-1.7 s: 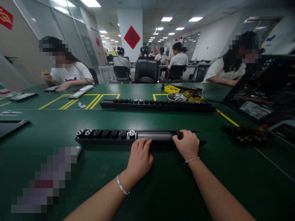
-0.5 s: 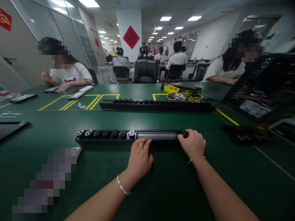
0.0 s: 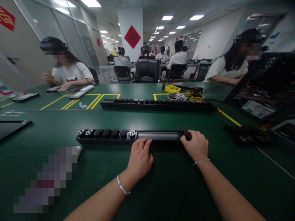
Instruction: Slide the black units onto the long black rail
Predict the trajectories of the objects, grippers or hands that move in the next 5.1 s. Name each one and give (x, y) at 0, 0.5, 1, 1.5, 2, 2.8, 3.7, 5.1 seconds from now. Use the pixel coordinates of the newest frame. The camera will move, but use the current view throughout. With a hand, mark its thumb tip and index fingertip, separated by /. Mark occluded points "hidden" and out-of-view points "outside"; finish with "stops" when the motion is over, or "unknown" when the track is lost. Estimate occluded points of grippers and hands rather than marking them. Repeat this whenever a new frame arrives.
black socket unit: (188, 136) (192, 135) (196, 136) (199, 135) (204, 135) (221, 134) (217, 132) (217, 132)
black socket unit with white base: (132, 134) (132, 134) (132, 134) (132, 134) (132, 134) (132, 134) (132, 134) (143, 134)
left hand: (149, 153)/(151, 140) (148, 153)/(152, 140) (149, 153)/(151, 140) (148, 153)/(152, 140) (149, 153)/(151, 140) (149, 153)/(151, 140) (150, 153)/(152, 140) (137, 142)/(139, 134)
right hand: (184, 135)/(187, 133) (188, 135)/(191, 133) (192, 135)/(194, 133) (193, 134)/(197, 134) (199, 134)/(203, 133) (217, 134)/(222, 132) (186, 127)/(186, 129) (143, 136)/(144, 131)

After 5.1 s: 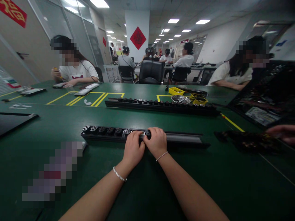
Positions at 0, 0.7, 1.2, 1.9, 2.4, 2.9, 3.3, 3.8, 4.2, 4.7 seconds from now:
black socket unit with white base: (147, 133) (151, 134) (152, 134) (155, 134) (158, 134) (159, 135) (160, 135) (161, 135) stops
left hand: (141, 141)/(143, 133) (144, 148)/(146, 137) stops
right hand: (147, 135)/(148, 131) (149, 136)/(151, 133) (151, 135)/(154, 134) (154, 136)/(156, 134) (156, 135)/(158, 133) (157, 136)/(159, 134) (157, 136)/(160, 132) (159, 136)/(162, 131) (160, 136)/(162, 131) (162, 136)/(164, 132)

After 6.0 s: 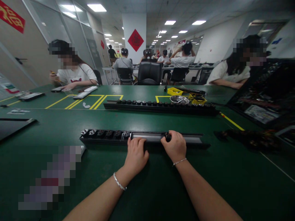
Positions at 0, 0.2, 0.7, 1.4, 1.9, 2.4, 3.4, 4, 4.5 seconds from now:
black socket unit with white base: (168, 136) (168, 136) (170, 136) (173, 136) (173, 136) (176, 137) (179, 136) (181, 136) (181, 137)
right hand: (166, 137)/(168, 133) (166, 137)/(168, 134) (168, 137)/(169, 134) (170, 137)/(172, 134) (171, 137)/(173, 134) (173, 137)/(175, 135) (176, 137)/(179, 133) stops

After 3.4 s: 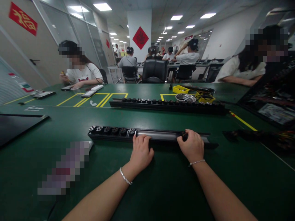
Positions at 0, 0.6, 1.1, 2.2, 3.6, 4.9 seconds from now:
black socket unit with white base: (184, 135) (187, 135) (187, 136) (188, 135) (191, 135) (197, 136)
right hand: (181, 136)/(185, 132) (180, 135)/(185, 132) (180, 135)/(186, 132) (183, 135)/(187, 132) (186, 135)/(190, 132) (191, 136)/(196, 133)

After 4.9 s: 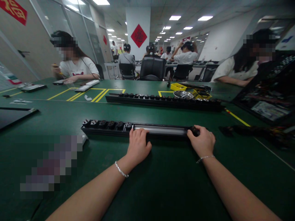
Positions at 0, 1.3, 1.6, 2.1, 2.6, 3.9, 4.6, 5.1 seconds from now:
black socket unit with white base: (195, 131) (198, 131) (200, 131) (202, 131) (205, 131) (214, 132) (225, 132) (240, 141)
right hand: (189, 130)/(194, 128) (193, 130)/(197, 128) (194, 130)/(198, 128) (197, 131)/(201, 128) (199, 131)/(203, 128) (208, 131)/(212, 130) (219, 131)/(223, 130) (232, 140)/(237, 141)

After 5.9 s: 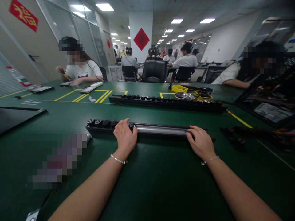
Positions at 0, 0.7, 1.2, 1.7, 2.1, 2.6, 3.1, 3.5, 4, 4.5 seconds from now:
black socket unit with white base: (131, 126) (132, 126) (136, 127) (140, 127) (142, 127) (143, 126) (145, 126) (146, 126) stops
left hand: (133, 127)/(128, 119) (133, 128)/(129, 122) (137, 128)/(134, 122) (141, 129)/(137, 124) (141, 130)/(139, 125) (142, 130)/(139, 128) (142, 131)/(140, 128) (143, 132)/(142, 128) stops
right hand: (187, 133)/(186, 132) (187, 133)/(186, 133) (187, 133)/(186, 133) (187, 133)/(186, 134) (184, 135)/(186, 138) (184, 134)/(186, 138) (184, 135)/(186, 137) (185, 135)/(185, 136) stops

